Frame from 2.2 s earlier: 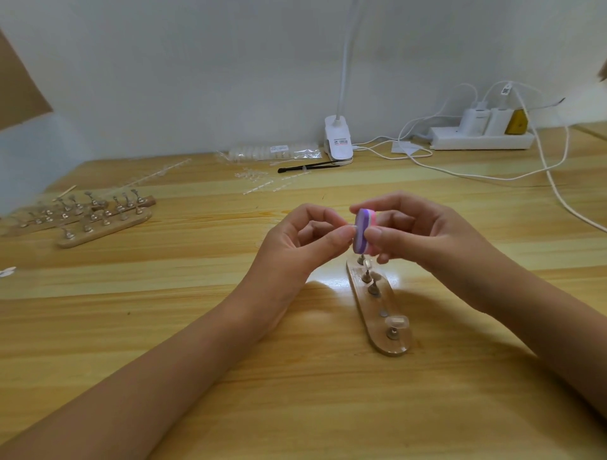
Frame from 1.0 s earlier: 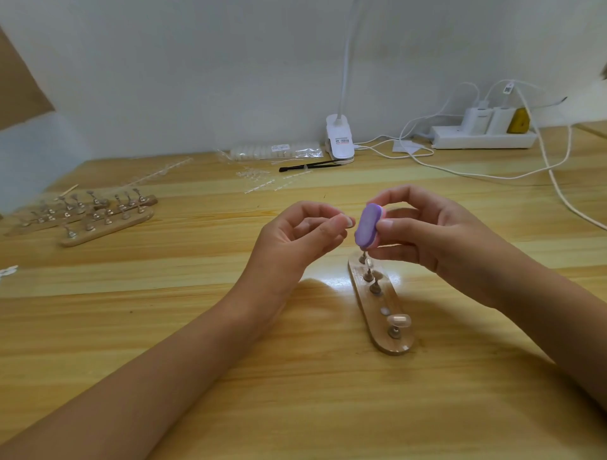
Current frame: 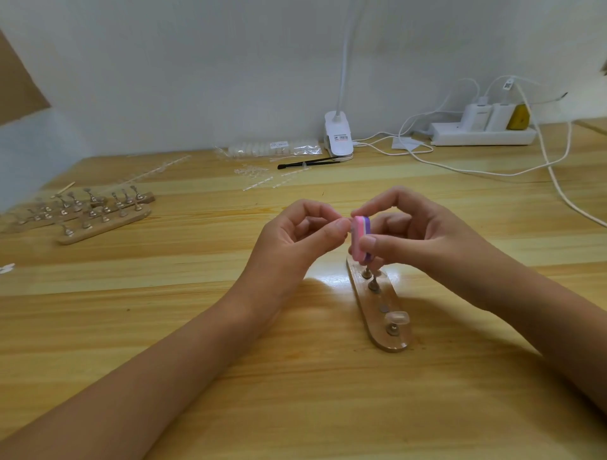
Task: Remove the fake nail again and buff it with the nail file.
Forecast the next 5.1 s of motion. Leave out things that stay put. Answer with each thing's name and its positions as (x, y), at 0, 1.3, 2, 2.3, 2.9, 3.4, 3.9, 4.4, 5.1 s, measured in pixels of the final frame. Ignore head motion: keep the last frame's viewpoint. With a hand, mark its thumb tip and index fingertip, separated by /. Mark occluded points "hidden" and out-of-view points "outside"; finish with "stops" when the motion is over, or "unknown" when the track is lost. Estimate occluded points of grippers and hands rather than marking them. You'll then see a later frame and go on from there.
pink and purple nail buffer: (360, 239) (361, 233) (361, 225) (360, 226) (360, 233) (368, 207) (391, 189) (388, 192) (391, 188)
fake nail on metal stand: (347, 223) (348, 225) (350, 227) (348, 226) (345, 224) (355, 230) (367, 242) (380, 266) (398, 298)
left hand: (352, 225)/(346, 223) (349, 226)/(343, 224) (351, 229)/(346, 228) (351, 229)/(345, 226) (348, 227)/(343, 224) (353, 228)/(348, 224) (376, 244)/(366, 242) (398, 299)/(388, 288) (379, 289)/(388, 280)
right hand: (364, 241)/(353, 218) (371, 237)/(349, 209) (372, 230)/(352, 205) (369, 232)/(353, 207) (369, 237)/(351, 213) (377, 212)/(365, 189) (400, 190)/(384, 170) (397, 192)/(382, 173) (401, 189)/(386, 170)

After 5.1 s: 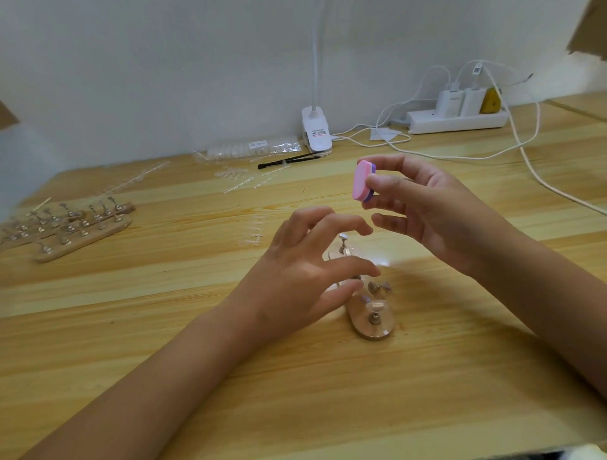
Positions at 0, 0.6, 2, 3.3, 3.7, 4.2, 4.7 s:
pink and purple nail buffer: (363, 180) (365, 181) (357, 192) (344, 224) (346, 217) (341, 224) (346, 215)
fake nail on metal stand: (378, 287) (364, 291) stops
fake nail on metal stand: (375, 313) (375, 313) (284, 238) (318, 212) (324, 221) (321, 220) (327, 221)
left hand: (360, 280)/(368, 270) (359, 291)/(353, 291) (284, 205)/(299, 203) (314, 210)/(321, 206) (330, 226)/(337, 212) (321, 217)/(327, 216) (326, 222)/(325, 220)
right hand: (371, 180)/(357, 163) (373, 180)/(360, 163) (366, 193)/(346, 181) (352, 225)/(331, 215) (356, 214)/(336, 201) (352, 225)/(333, 211) (358, 214)/(337, 201)

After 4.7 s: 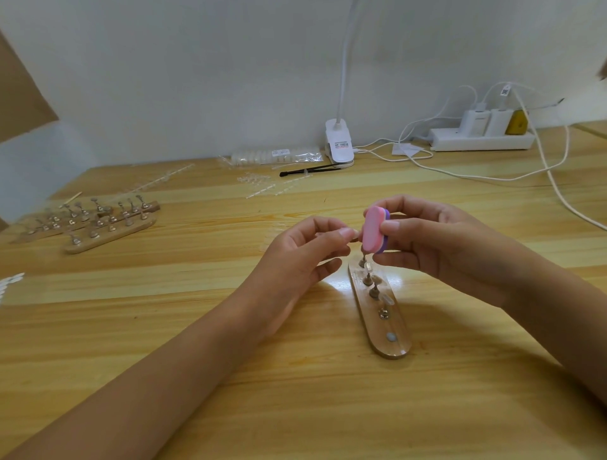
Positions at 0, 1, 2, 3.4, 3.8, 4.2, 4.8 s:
pink and purple nail buffer: (375, 230) (369, 228) (367, 222) (366, 230) (361, 230) (364, 223) (369, 229)
fake nail on metal stand: (355, 234) (351, 227) (347, 222) (347, 223) (346, 220) (345, 221) (360, 242)
left hand: (352, 235)/(351, 233) (350, 232)/(360, 228) (349, 228)/(354, 224) (347, 229)/(355, 227) (343, 227)/(355, 225) (347, 227)/(354, 225) (369, 249)/(366, 237)
right hand: (388, 229)/(366, 216) (381, 233)/(364, 215) (376, 232)/(363, 213) (372, 236)/(364, 219) (367, 237)/(364, 219) (374, 227)/(361, 208) (382, 226)/(355, 209)

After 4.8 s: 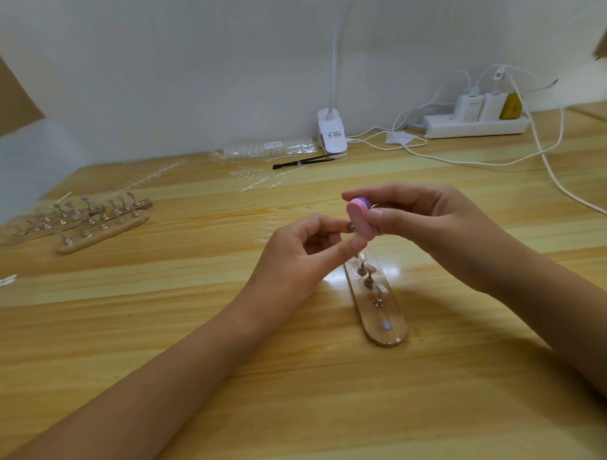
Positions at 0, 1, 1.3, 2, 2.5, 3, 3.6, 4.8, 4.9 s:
pink and purple nail buffer: (361, 218) (361, 228) (370, 236) (366, 220) (374, 236) (369, 233) (365, 230) (364, 224) (368, 217)
fake nail on metal stand: (353, 231) (341, 224) (351, 235) (356, 239) (351, 230) (354, 238) (344, 220) stops
left hand: (362, 238)/(359, 226) (351, 236)/(348, 222) (363, 249)/(362, 234) (364, 253)/(360, 237) (360, 243)/(358, 227) (368, 247)/(368, 235) (347, 229)/(350, 223) stops
right hand: (374, 215)/(347, 198) (371, 224)/(344, 206) (379, 232)/(349, 216) (384, 220)/(355, 200) (381, 229)/(352, 220) (380, 229)/(349, 219) (374, 223)/(347, 214) (378, 220)/(360, 208) (382, 214)/(367, 200)

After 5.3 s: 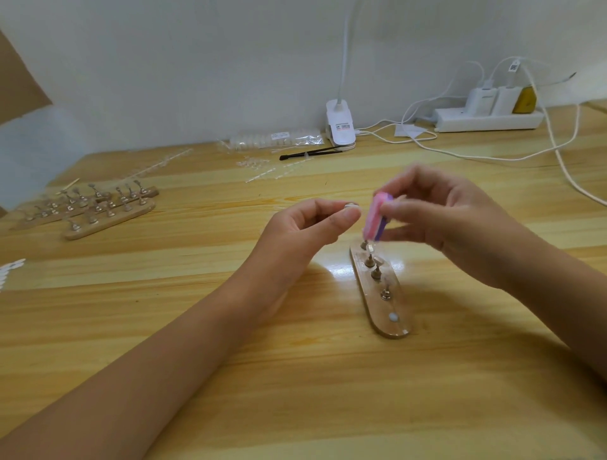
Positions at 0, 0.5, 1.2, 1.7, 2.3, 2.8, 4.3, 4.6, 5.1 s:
pink and purple nail buffer: (377, 216) (382, 193) (376, 216) (366, 229) (361, 224) (366, 220) (372, 198) (407, 183) (429, 181)
fake nail on metal stand: (352, 206) (353, 206) (355, 205) (355, 207) (348, 207) (346, 203) (349, 202) (340, 193) (366, 229)
left hand: (352, 212)/(358, 211) (354, 212)/(361, 209) (355, 213)/(363, 213) (354, 213)/(363, 214) (352, 213)/(355, 210) (354, 215)/(351, 202) (350, 209)/(359, 210) (343, 197)/(351, 208) (377, 226)/(370, 237)
right hand: (384, 209)/(376, 202) (394, 187)/(391, 178) (385, 206)/(377, 193) (369, 229)/(365, 214) (370, 221)/(362, 206) (376, 215)/(358, 196) (391, 190)/(386, 176) (400, 182)/(392, 167) (362, 234)/(360, 227)

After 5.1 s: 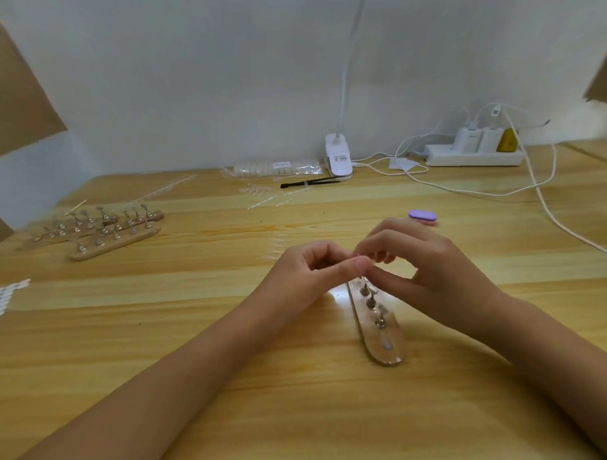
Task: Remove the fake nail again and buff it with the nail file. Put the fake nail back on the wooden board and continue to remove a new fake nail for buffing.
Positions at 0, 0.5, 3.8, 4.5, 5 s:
fake nail on metal stand: (361, 261) (389, 330) hidden hidden hidden
oval wooden nail board: (115, 244) (115, 244) (115, 244) (156, 257) (190, 268)
darker wooden nail board: (131, 223) (131, 223) (131, 223) (155, 236) (178, 248)
left hand: (372, 259)/(365, 268) (321, 218)/(339, 248) unknown
right hand: (358, 265)/(357, 258) (382, 342)/(397, 344) unknown

